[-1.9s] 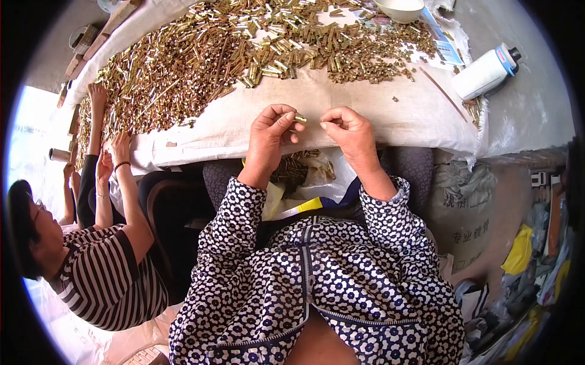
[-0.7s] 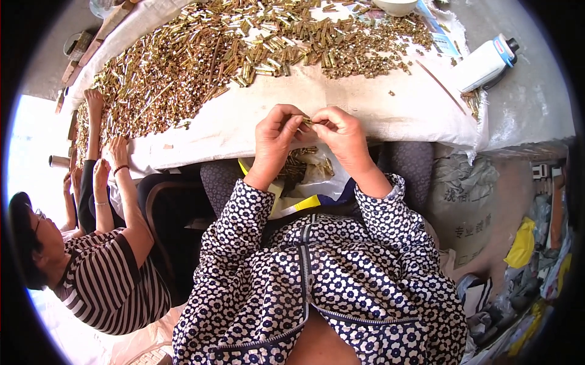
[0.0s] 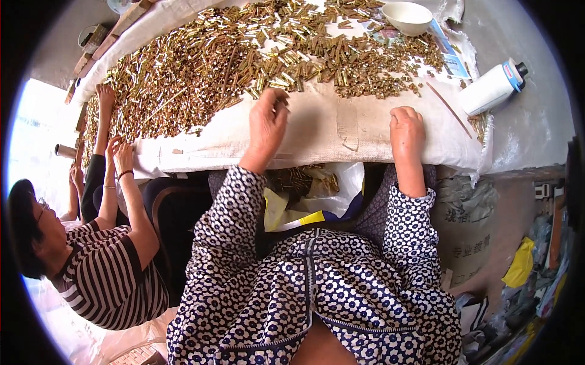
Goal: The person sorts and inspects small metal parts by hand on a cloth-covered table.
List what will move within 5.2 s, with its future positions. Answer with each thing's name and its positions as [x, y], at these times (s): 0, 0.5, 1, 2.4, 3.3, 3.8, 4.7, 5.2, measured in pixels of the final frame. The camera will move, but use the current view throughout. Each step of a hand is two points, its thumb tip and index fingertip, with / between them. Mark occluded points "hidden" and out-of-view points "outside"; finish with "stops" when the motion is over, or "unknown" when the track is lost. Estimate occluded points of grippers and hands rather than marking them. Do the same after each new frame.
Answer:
brass metal sleeve: hidden [286, 91] [304, 131] hidden hidden hidden hidden hidden
brass metal sleeve: hidden hidden hidden hidden hidden [291, 118] [308, 134] [312, 134]
left hand: [283, 104]/[286, 98] [292, 95]/[290, 88] [297, 125]/[299, 123] [327, 140]/[328, 137] [277, 93]/[278, 88] [290, 116]/[291, 113] [295, 129]/[298, 127] [300, 129]/[301, 127]
right hand: [394, 117]/[392, 112] [370, 124]/[368, 120] [329, 139]/[327, 134] [340, 141]/[338, 137] [353, 99]/[353, 98] [351, 113]/[351, 111] [323, 137]/[320, 129] [322, 136]/[319, 131]

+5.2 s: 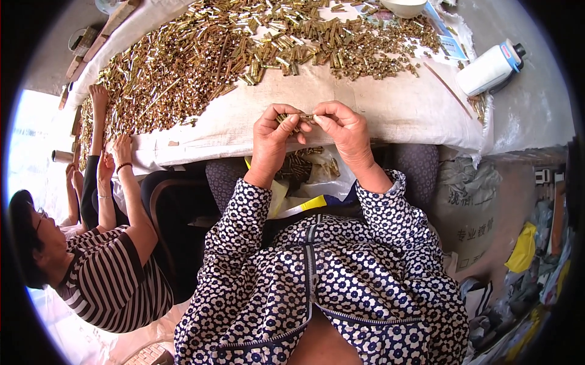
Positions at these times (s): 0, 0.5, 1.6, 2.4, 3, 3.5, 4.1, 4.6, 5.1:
brass metal sleeve: hidden hidden hidden hidden [303, 115] [305, 112] [301, 100] [297, 90] hidden
left hand: [294, 113]/[296, 110] [303, 115]/[300, 112] [295, 118]/[298, 120] [276, 69]/[279, 63] [292, 109]/[296, 105] [293, 108]/[297, 104] [319, 117]/[319, 113] [290, 88]/[298, 85] [318, 58]/[316, 46]
right hand: [317, 119]/[314, 114] [319, 119]/[318, 115] [350, 87]/[350, 82] [348, 104]/[346, 101] [317, 118]/[316, 112] [318, 117]/[316, 112] [342, 109]/[341, 105] [372, 81]/[372, 68] [363, 86]/[363, 80]

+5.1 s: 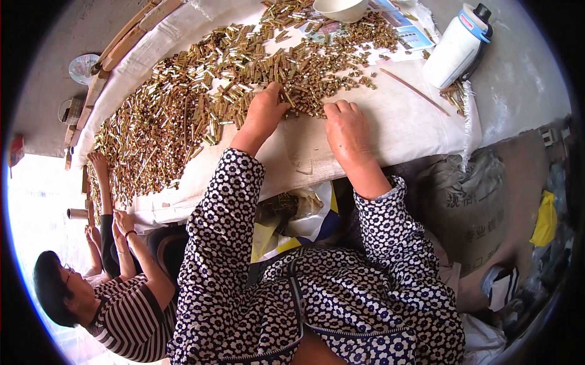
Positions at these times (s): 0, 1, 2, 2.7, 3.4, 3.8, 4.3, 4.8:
left hand: [285, 102]/[281, 91] [263, 145]/[264, 145] [259, 148]/[262, 150] [258, 147]/[259, 149] [279, 150]/[276, 148] [278, 148]/[276, 149] [263, 150]/[262, 149] [270, 123]/[271, 117]
right hand: [331, 119]/[330, 113] [324, 124]/[321, 123] [283, 150]/[282, 146] [278, 153]/[278, 150] [290, 150]/[290, 147] [328, 116]/[327, 105] [337, 115]/[338, 110] [330, 118]/[326, 114]

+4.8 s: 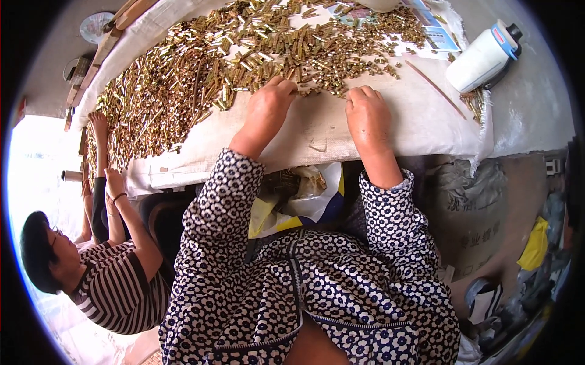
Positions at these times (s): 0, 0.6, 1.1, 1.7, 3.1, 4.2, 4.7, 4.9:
brass metal sleeve: [293, 92] [289, 131] [282, 133] hidden hidden hidden hidden hidden
brass metal sleeve: hidden hidden hidden hidden [263, 123] [286, 137] stops
left hand: [292, 96]/[293, 90] [284, 137]/[285, 130] [279, 137]/[279, 130] [300, 142]/[301, 139] [268, 126]/[268, 120] [282, 140]/[280, 135] [302, 144]/[305, 140] [308, 143]/[309, 142]
right hand: [354, 99]/[351, 95] [302, 129]/[300, 122] [297, 131]/[295, 125] [337, 117]/[333, 105] [323, 120]/[321, 115] [301, 137]/[299, 133] [332, 117]/[328, 111] [347, 104]/[346, 95]

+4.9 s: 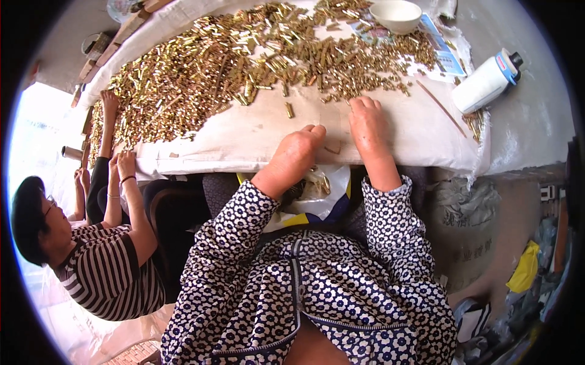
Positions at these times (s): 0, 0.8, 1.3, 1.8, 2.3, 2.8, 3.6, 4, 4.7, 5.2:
brass metal sleeve: [290, 109] [290, 109] [290, 109] [287, 117] [297, 137] [301, 138] hidden hidden hidden hidden
brass metal sleeve: [285, 89] [285, 89] [285, 89] [285, 89] [285, 89] [285, 89] [285, 89] [286, 110] [298, 137] [294, 137]
left hand: [314, 144]/[316, 143] [293, 132]/[298, 136] [292, 172]/[296, 164] [282, 119]/[286, 113] [286, 131]/[290, 128] [293, 134]/[296, 132] [275, 101]/[275, 97] [284, 114]/[282, 107] [294, 141]/[295, 138] [293, 140]/[293, 136]
right hand: [353, 113]/[354, 104] [340, 120]/[340, 117] [346, 121]/[344, 117] [331, 128]/[327, 124] [310, 140]/[309, 135] [312, 139]/[311, 133] [352, 115]/[350, 109] [340, 126]/[335, 122] [315, 139]/[313, 136] [313, 140]/[310, 133]

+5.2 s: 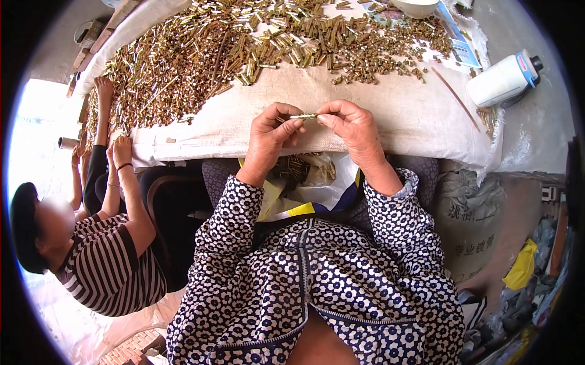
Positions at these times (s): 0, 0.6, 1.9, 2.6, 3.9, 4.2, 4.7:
brass metal sleeve: hidden hidden [291, 89] [307, 116] hidden [299, 100] hidden
left hand: [300, 119]/[299, 114] [318, 128]/[323, 119] [294, 92]/[295, 82] [296, 107]/[299, 107] [326, 123]/[322, 120] [300, 99]/[304, 97] [310, 67]/[310, 59]
right hand: [321, 119]/[319, 112] [341, 119]/[336, 113] [350, 105]/[349, 101] [318, 123]/[318, 116] [359, 100]/[357, 90] [372, 94]/[371, 84] [378, 94]/[380, 90]

